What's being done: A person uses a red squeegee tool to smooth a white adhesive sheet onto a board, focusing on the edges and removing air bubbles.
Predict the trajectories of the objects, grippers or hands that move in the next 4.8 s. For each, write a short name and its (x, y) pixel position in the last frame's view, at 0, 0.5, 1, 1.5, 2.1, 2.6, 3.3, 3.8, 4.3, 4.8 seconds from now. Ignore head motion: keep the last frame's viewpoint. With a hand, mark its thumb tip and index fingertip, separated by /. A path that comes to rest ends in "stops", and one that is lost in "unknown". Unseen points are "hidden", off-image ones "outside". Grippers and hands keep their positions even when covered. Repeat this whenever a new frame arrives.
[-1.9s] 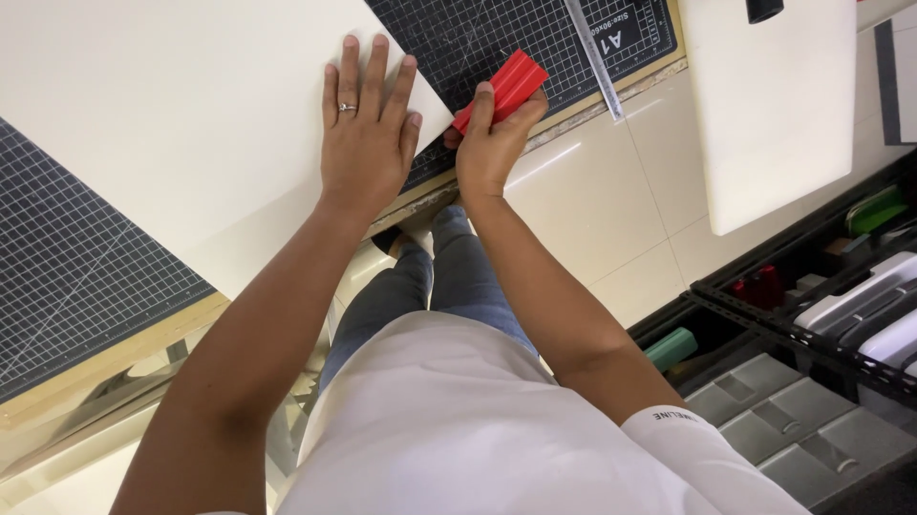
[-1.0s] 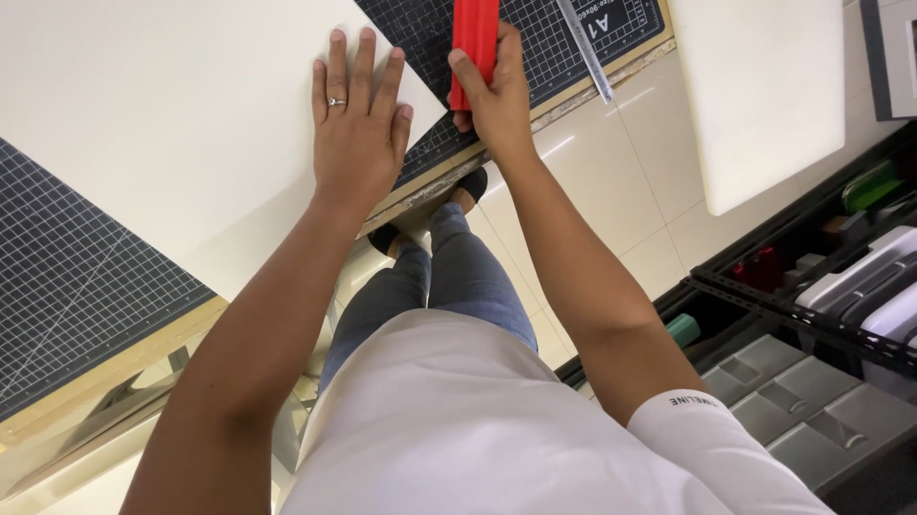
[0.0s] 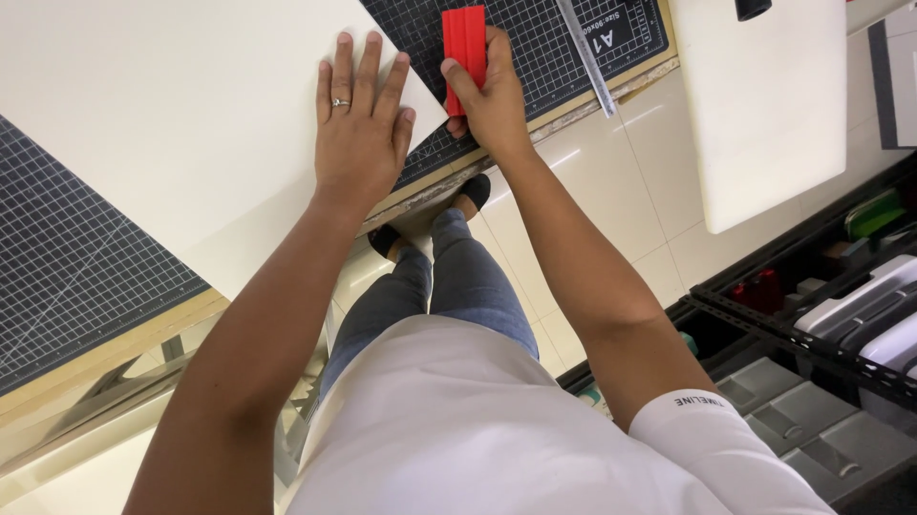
red squeegee: (464, 60) (467, 58) (463, 58) (464, 59) (464, 59) (464, 56) (470, 56) (458, 63) (444, 102) (471, 95)
right hand: (447, 61)/(466, 39) (451, 59)/(469, 35) (445, 61)/(463, 35) (446, 61)/(464, 35) (446, 61)/(463, 35) (446, 59)/(462, 32) (453, 58)/(469, 31) (456, 80)/(467, 46) (461, 137)/(452, 94) (494, 123)/(481, 83)

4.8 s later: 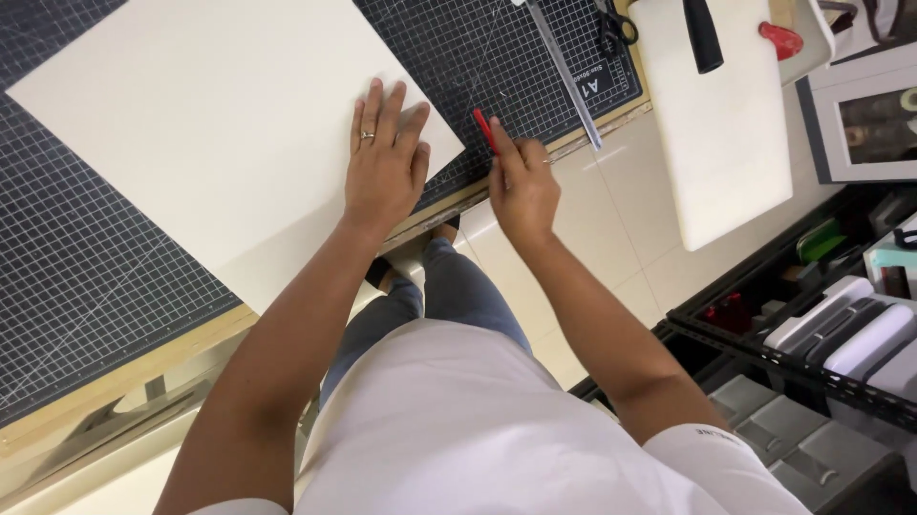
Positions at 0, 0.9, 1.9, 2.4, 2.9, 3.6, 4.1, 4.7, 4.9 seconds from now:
red squeegee: (487, 133) (490, 105) (480, 104) (472, 100) (450, 96) (479, 98) (470, 98) (483, 87) (492, 83)
right hand: (505, 157)/(498, 124) (488, 104)/(485, 108) (478, 105)/(475, 106) (468, 102)/(471, 101) (449, 103)/(457, 95) (475, 101)/(475, 102) (468, 101)/(467, 96) (479, 89)/(476, 83) (490, 87)/(486, 82)

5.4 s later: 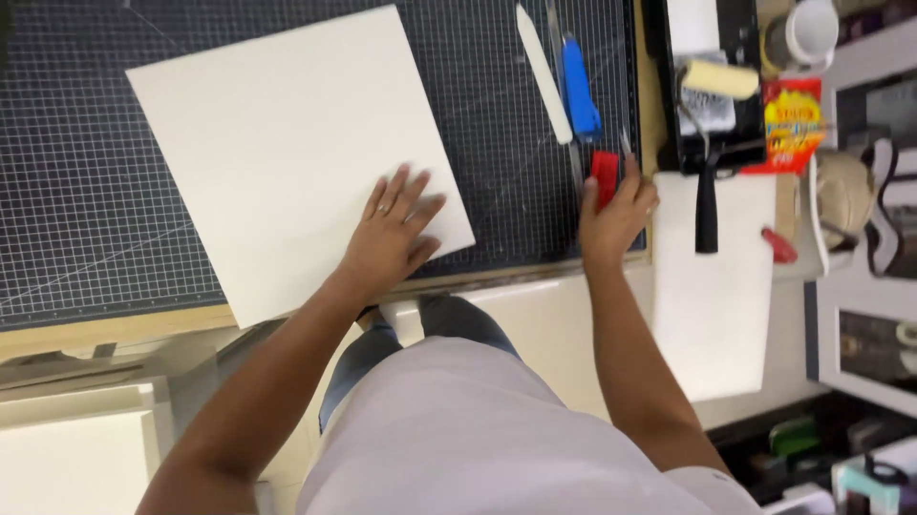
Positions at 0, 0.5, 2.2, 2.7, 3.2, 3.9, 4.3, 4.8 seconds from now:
red squeegee: (603, 177) (593, 185) (593, 185) (593, 185) (593, 185) (593, 185) (593, 185) (585, 175)
white shallow box tray: (72, 465) (72, 465) (72, 465) (72, 465) (72, 465) outside outside (268, 122)
left hand: (439, 243)/(445, 198) (230, 222)/(193, 223) unknown
right hand: (592, 183)/(631, 157) (436, 163)/(446, 144) (104, 135)/(81, 70) (110, 241)/(87, 182) (147, 359)/(151, 355) (66, 450)/(56, 435) (296, 260)/(302, 219) (570, 163)/(583, 148)

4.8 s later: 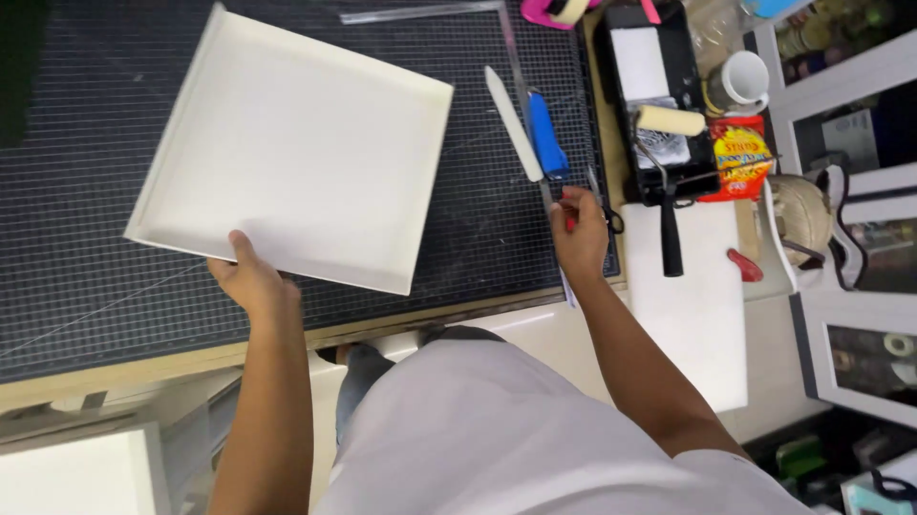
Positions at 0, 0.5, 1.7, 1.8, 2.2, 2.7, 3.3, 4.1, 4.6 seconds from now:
red squeegee: (569, 215) (567, 223) (464, 81) (461, 86) (448, 148) (466, 197) (446, 227) (435, 259) (485, 143)
white shallow box tray: (301, 154) (351, 97) (319, 103) (316, 100) (318, 105) (314, 123) (306, 140) stops
left hand: (241, 233)/(214, 236) (459, 189)/(426, 155) (443, 182)/(432, 178) (443, 184)/(432, 179) (428, 249)/(417, 238) (432, 240)/(419, 231) (433, 243)/(422, 228) (429, 235)/(423, 227) (439, 204)/(424, 202)
right hand: (556, 204)/(567, 191) (562, 232)/(582, 220) (468, 96)/(471, 85) (464, 106)/(468, 91) (450, 166)/(451, 151) (464, 208)/(470, 195) (441, 239)/(441, 225) (438, 263)/(433, 247) (479, 148)/(488, 137)

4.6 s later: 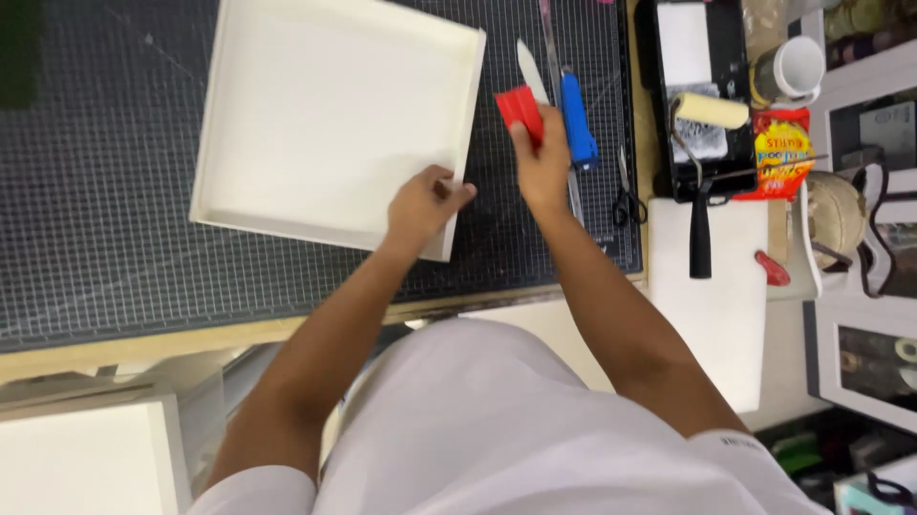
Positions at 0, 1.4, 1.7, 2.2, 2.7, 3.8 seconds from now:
red squeegee: (523, 116) (484, 175) (457, 84) (464, 203) (466, 223) (475, 289)
white shallow box tray: (341, 123) (332, 196) (331, 197) (331, 195) stops
left hand: (470, 184)/(452, 181) (460, 191)/(450, 180) (462, 193)/(451, 182) (471, 243)/(455, 231) (461, 255)/(455, 248) (455, 247)/(454, 245)
right hand: (514, 121)/(524, 108) (481, 180)/(486, 168) (460, 93)/(463, 81) (465, 206)/(467, 191) (467, 226)/(468, 213) (485, 281)/(479, 274)

